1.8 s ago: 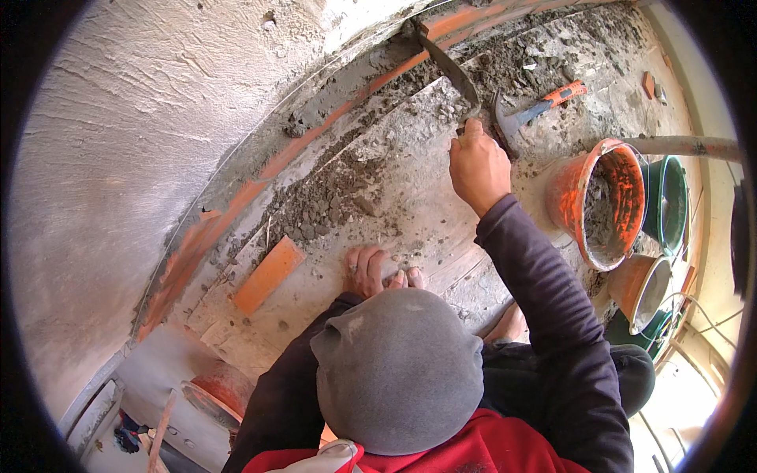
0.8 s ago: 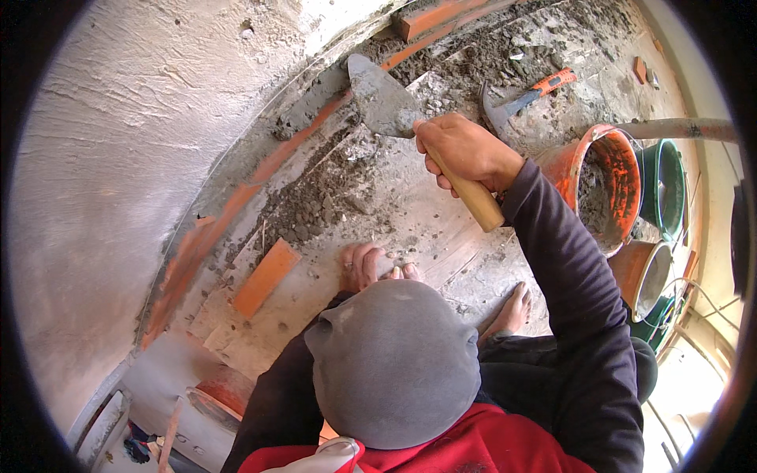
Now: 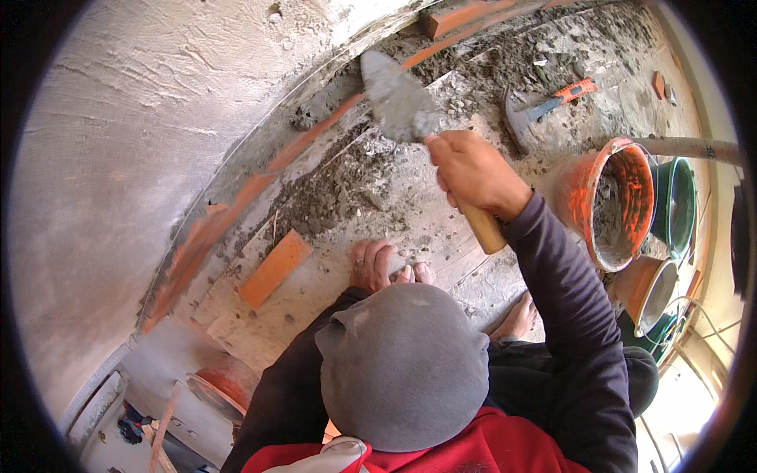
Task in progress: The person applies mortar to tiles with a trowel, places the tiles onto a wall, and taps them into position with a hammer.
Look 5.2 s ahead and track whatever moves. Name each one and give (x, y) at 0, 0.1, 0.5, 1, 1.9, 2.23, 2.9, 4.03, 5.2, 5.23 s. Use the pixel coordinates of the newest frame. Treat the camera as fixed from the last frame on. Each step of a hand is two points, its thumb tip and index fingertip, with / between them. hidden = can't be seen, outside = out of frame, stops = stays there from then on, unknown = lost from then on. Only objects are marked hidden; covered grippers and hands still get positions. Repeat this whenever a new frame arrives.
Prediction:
steel trowel with wooden handle: (409, 112) (424, 107) (401, 118) (355, 157) (347, 163) (364, 153) (390, 84) (492, 43) (349, 134) (357, 131)
right hand: (427, 138)/(438, 167) (440, 132)/(445, 163) (425, 141)/(430, 171) (367, 186)/(382, 212) (363, 200)/(375, 214) (399, 202)/(404, 197) (436, 99)/(436, 86) (535, 72)/(537, 62) (323, 155)/(311, 162) (329, 158)/(321, 165)

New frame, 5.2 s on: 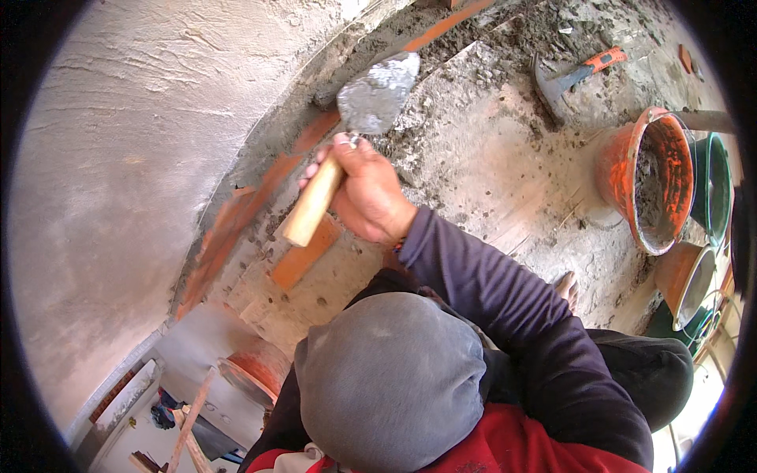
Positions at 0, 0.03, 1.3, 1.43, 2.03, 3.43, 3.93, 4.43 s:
steel trowel with wooden handle: (369, 106) (377, 104) (383, 130) (412, 101) (676, 231) (616, 283) (612, 266) (612, 261)
left hand: (430, 254)/(414, 229) (431, 254)/(415, 229) (442, 250)/(430, 232) (439, 248)/(427, 232) (423, 226)/(416, 208) (718, 337)/(724, 320) (682, 335)/(682, 337) (694, 341)/(696, 330)
right hand: (344, 130)/(332, 138) (350, 132)/(342, 141) (413, 163)/(434, 166) (441, 137)/(464, 146) (664, 289)/(663, 290) (591, 309)/(588, 303) (590, 295)/(587, 281) (589, 292)/(585, 278)

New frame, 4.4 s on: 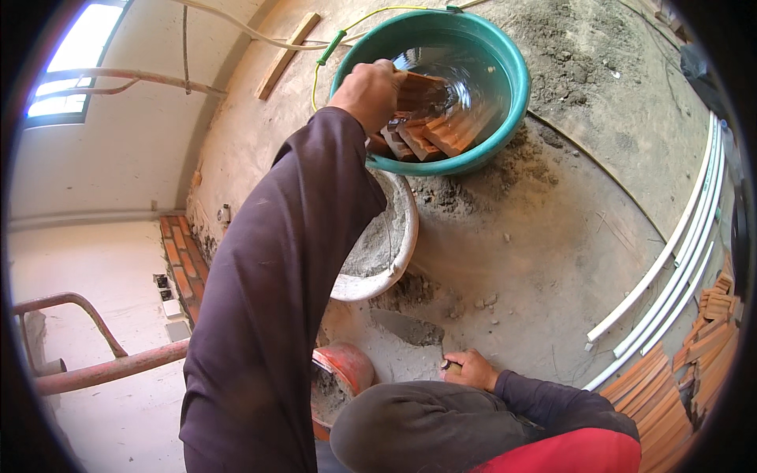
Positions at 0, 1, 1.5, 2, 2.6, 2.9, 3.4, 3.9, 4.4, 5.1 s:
steel trowel with wooden handle: (421, 332) (510, 224) (240, 385) (283, 454) (289, 360) (316, 378) (332, 384) (325, 383) (289, 419) (281, 427)
long ribbed terracotta tile: (416, 90) (422, 366) (303, 443) outside (346, 441) (339, 438) (341, 432) (336, 438) (316, 438) (309, 437)
left hand: (402, 73)/(390, 78) (417, 384)/(409, 362) (275, 456)/(275, 420) outside/(301, 462) (327, 447)/(343, 429) (319, 442)/(335, 426) (322, 437)/(334, 419) (318, 442)/(325, 425) (300, 446)/(302, 423) (291, 441)/(291, 423)
right hand: (443, 377)/(442, 364) (494, 344)/(505, 319) (324, 437)/(309, 416) (254, 464)/(255, 449) (293, 356)/(290, 351) (314, 378)/(316, 373) (324, 386)/(326, 377) (331, 390)/(332, 377) (341, 452)/(331, 439) (327, 458)/(327, 452)

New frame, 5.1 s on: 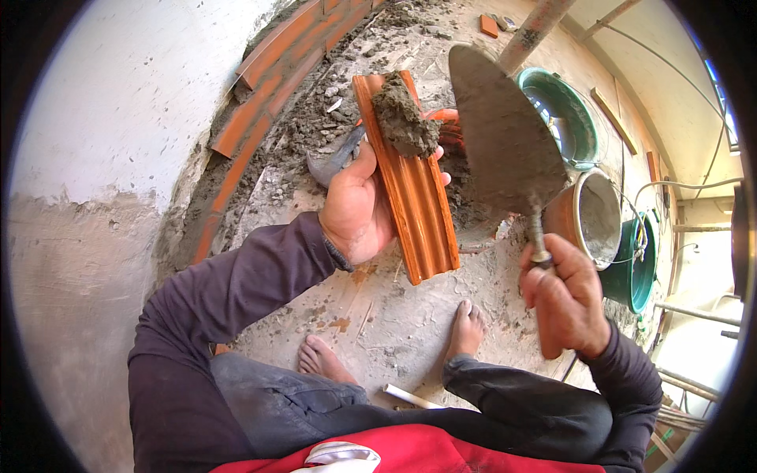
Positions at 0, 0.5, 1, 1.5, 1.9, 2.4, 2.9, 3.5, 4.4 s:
steel trowel with wooden handle: (518, 163) (464, 227) (478, 179) (511, 161) (503, 192) (517, 172) (485, 191) (511, 163) (477, 213)
long ribbed terracotta tile: (408, 177) (389, 189) (390, 215) (392, 238) (382, 274) (364, 306) (345, 257) (353, 251) (344, 235)
left hand: (364, 130)/(424, 136) (354, 150)/(403, 154) (361, 168)/(413, 180) (375, 187)/(419, 205) (372, 226)/(413, 248) (343, 269)/(383, 289) (313, 220)/(362, 230) (316, 215)/(363, 224) (310, 202)/(353, 201)
right hand: (532, 278)/(520, 267) (523, 270)/(536, 283) (546, 211)/(556, 223) (572, 211)/(587, 208) (565, 232)/(580, 226) (563, 206)/(574, 201) (521, 195)/(525, 196) (538, 179)/(544, 180) (513, 217)/(521, 212)

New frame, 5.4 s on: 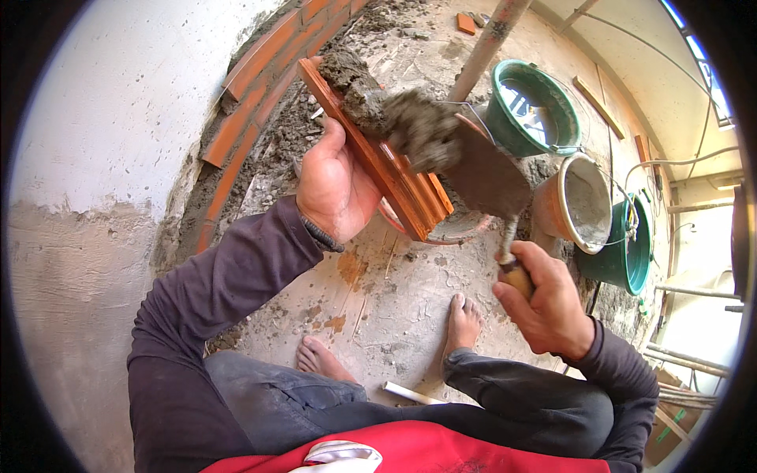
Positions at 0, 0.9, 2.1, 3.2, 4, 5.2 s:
steel trowel with wooden handle: (493, 181) (487, 217) (487, 169) (469, 191) (452, 200) (498, 140)
long ribbed terracotta tile: (378, 151) (356, 159) (327, 173) (311, 165) (321, 138) (331, 196)
left hand: (333, 113)/(386, 106) (313, 120)/(364, 112) (289, 138)/(332, 126) (269, 137)/(310, 124) (285, 109)/(327, 94) (299, 157)/(339, 151)
right hand: (504, 290)/(509, 259) (543, 271)/(550, 290) (534, 195)/(540, 189) (530, 219)/(532, 222) (527, 267)/(524, 262) (541, 172)/(550, 167)

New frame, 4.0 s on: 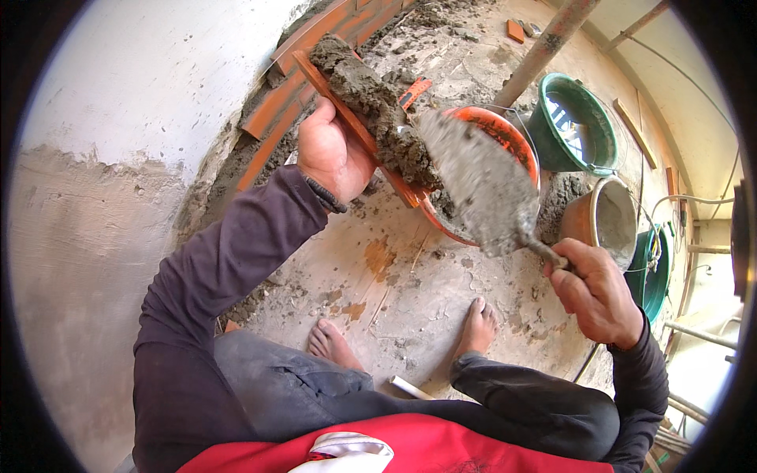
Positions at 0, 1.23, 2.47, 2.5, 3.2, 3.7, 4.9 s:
steel trowel with wooden handle: (493, 201) (543, 149) (522, 160) (526, 153) (496, 178) (521, 186) (533, 138)
long ribbed terracotta tile: (369, 122) (372, 181) (393, 199) (396, 199) (411, 206) (412, 210) (413, 213)
left hand: (335, 88)/(379, 79) (344, 137)/(384, 137) (363, 156)/(401, 160) (367, 155)/(406, 161) (385, 156)/(421, 163) (384, 159)/(427, 167) (383, 165)/(424, 175)
right hand: (558, 278)/(555, 273) (580, 187)/(589, 183) (570, 233)/(566, 225) (566, 235)/(563, 223) (569, 234)/(579, 225) (573, 228)/(577, 260) (594, 191)/(598, 179)

